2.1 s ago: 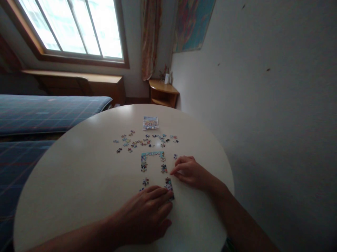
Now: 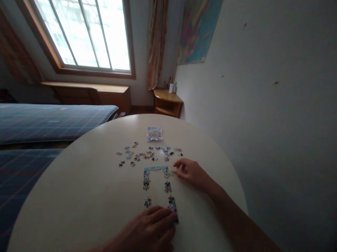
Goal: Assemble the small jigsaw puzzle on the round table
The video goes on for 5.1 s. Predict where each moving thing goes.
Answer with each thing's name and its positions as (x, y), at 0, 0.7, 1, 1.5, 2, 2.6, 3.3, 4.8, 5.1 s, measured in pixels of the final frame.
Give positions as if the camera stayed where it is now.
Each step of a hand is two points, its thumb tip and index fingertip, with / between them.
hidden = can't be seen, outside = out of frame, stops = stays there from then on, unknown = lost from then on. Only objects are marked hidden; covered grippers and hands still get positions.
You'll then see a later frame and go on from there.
small blue-purple jigsaw piece: (175, 169) (179, 169) (177, 172) (178, 172) (180, 174) (173, 188) (170, 195) stops
left hand: (175, 241)/(173, 231) (176, 239)/(173, 231) (174, 237)/(174, 230) (170, 235)/(175, 233) (170, 236)/(175, 234) (173, 240)/(176, 240) (174, 242)/(177, 239) (174, 251)/(179, 232) (173, 251)/(178, 234)
right hand: (177, 172)/(173, 169) (178, 168)/(178, 169) (176, 176)/(175, 174) (179, 174)/(176, 171) (180, 179)/(180, 174) (175, 187)/(169, 186) (171, 197)/(168, 196) (172, 199)/(170, 195) (174, 199)/(172, 195)

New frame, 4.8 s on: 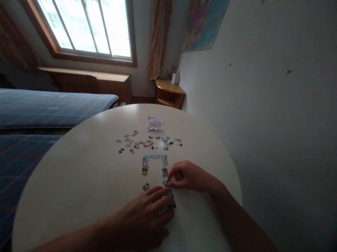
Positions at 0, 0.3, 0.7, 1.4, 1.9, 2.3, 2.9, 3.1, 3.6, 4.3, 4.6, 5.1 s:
small blue-purple jigsaw piece: (168, 183) (168, 183) (168, 184) (168, 169) (170, 170) (171, 171) (171, 171) (171, 171) (171, 170) (160, 173) stops
left hand: (169, 230)/(175, 214) (168, 229)/(174, 215) (169, 228)/(173, 214) (168, 224)/(177, 213) (169, 223)/(178, 212) (168, 223)/(177, 212) (168, 223)/(177, 214) (167, 222)/(177, 213) (166, 224)/(177, 215) (160, 178)/(159, 177) (158, 175)/(156, 173) (154, 176)/(155, 174)
right hand: (170, 185)/(168, 181) (171, 185)/(170, 181) (172, 186)/(170, 183) (168, 173)/(165, 167) (168, 178)/(168, 168) (170, 178)/(170, 167) (170, 179)/(171, 167) (170, 179)/(170, 168) (175, 170)/(171, 166) (162, 173)/(161, 172) (161, 177)/(160, 171) (161, 176)/(160, 171)

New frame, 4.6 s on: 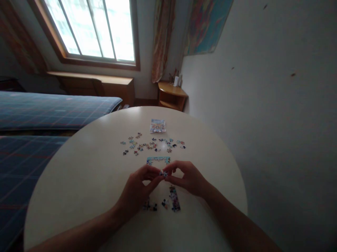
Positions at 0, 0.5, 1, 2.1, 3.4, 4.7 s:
small blue-purple jigsaw piece: (164, 174) (163, 174) (153, 173) (151, 182) stops
left hand: (162, 177)/(160, 175) (158, 178)/(159, 176) (142, 192)/(146, 192) (135, 223)/(152, 196) (134, 227)/(151, 199) (133, 226)/(152, 192)
right hand: (165, 179)/(164, 173) (165, 178)/(164, 173) (155, 176)/(153, 175) (154, 184)/(154, 184) (156, 184)/(156, 184) (157, 180)/(155, 179)

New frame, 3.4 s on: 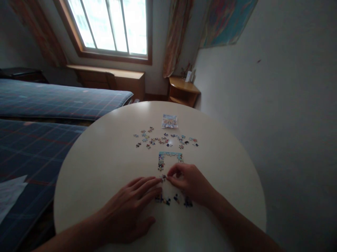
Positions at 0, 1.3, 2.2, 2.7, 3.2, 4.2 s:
left hand: (146, 216)/(164, 193) (145, 215)/(164, 186) (148, 198)/(164, 184) (148, 203)/(164, 184) (148, 203)/(164, 183) (149, 205)/(164, 204)
right hand: (168, 178)/(168, 178) (169, 175)/(168, 173) (166, 178)/(164, 174) (165, 180)/(162, 178) (165, 182)/(163, 178) (165, 184)/(164, 180)

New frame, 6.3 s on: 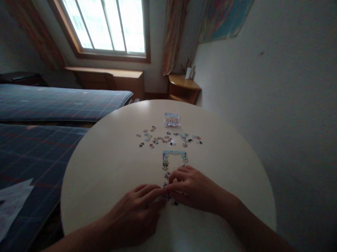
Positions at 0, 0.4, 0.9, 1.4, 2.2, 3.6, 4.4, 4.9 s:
right hand: (170, 192)/(168, 192) (172, 176)/(167, 174) (170, 177)/(169, 177) (171, 179)/(169, 178) (170, 179)/(167, 175) (171, 183)/(167, 183) (177, 201)/(176, 193) (174, 202)/(173, 197)

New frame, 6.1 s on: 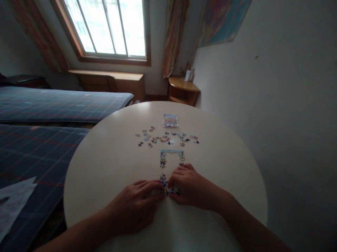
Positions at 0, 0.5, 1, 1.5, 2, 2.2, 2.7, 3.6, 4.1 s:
dark blue and tan jigsaw piece: (171, 192) (173, 185) (170, 184) (169, 187) (168, 190) (168, 192) (168, 192) (186, 188) (188, 184)
left hand: (152, 204)/(167, 197) (152, 204)/(167, 198) (151, 206)/(167, 197) (156, 201)/(167, 198) (157, 201)/(166, 198) (156, 201)/(165, 197) (156, 202)/(165, 197) (157, 198)/(165, 196) (177, 198)/(181, 197)
right hand: (172, 197)/(170, 189) (175, 185)/(172, 186) (174, 188)/(168, 186) (172, 188)/(169, 187) (175, 191)/(169, 192) (174, 192)/(167, 189) (174, 196)/(168, 194) (188, 189)/(187, 191) (194, 185)/(183, 184)

